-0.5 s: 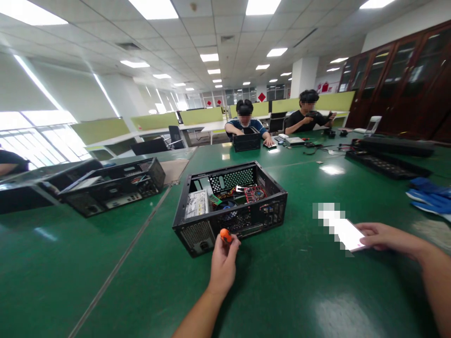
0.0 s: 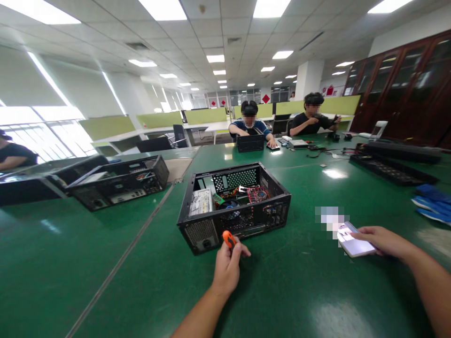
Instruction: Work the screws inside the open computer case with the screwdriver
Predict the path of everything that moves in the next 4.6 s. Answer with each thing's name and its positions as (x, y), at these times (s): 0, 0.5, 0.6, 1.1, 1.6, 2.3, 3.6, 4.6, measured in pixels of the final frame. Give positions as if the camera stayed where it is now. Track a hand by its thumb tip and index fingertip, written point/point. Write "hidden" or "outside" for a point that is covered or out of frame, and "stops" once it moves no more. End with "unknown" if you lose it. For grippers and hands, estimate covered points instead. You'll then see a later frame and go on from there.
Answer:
smartphone: (350, 237) (351, 236) (350, 236) (347, 235) (346, 233) (340, 221) hidden (335, 226)
right hand: (351, 234)/(351, 237) (353, 230)/(353, 232) (350, 232)/(353, 234) (346, 233)/(350, 231) (340, 221)/(338, 223) (335, 212)/(330, 212) unknown

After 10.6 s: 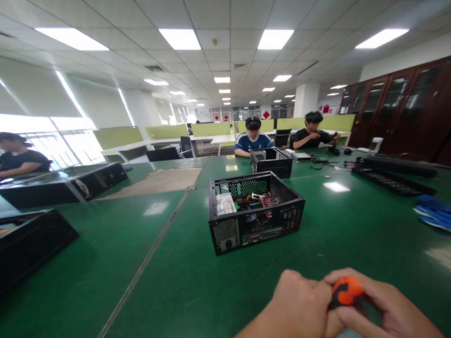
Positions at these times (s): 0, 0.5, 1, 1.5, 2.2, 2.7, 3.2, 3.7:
open black computer case: (254, 210) (260, 211) (269, 247) (274, 255) stops
orange and black screwdriver: (342, 294) (338, 190) (292, 229) (287, 234) (286, 238) (282, 239) (263, 245) (263, 251)
left hand: (350, 319)/(336, 313) (265, 220)/(253, 223) (258, 271)/(265, 252) (251, 244)/(248, 241) (252, 246)/(247, 243) (252, 245)/(248, 242) (250, 241)/(248, 239) (248, 236)/(248, 237)

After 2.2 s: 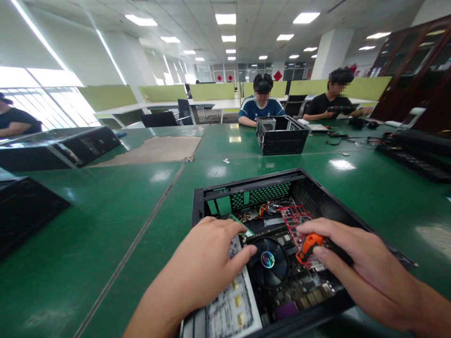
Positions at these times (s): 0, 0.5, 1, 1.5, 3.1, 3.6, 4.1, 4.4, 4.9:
open black computer case: (282, 258) (282, 258) (282, 258) (282, 258) (282, 258) (285, 251) (269, 222) (251, 174) (251, 174)
orange and black screwdriver: (309, 247) (303, 251) (275, 265) (273, 271) (256, 226) (285, 246) (310, 262) (291, 248) (272, 235)
left hand: (254, 248)/(248, 238) (255, 247)/(248, 237) (252, 242)/(249, 235) (250, 237)/(249, 232) (236, 230)/(241, 210) (271, 330)/(302, 304) (240, 257)/(266, 229) (248, 233)/(255, 225) (258, 243)/(264, 242)
right hand: (319, 248)/(299, 235) (315, 261)/(293, 238) (293, 265)/(267, 252) (287, 281)/(268, 267) (252, 238)/(251, 227) unknown

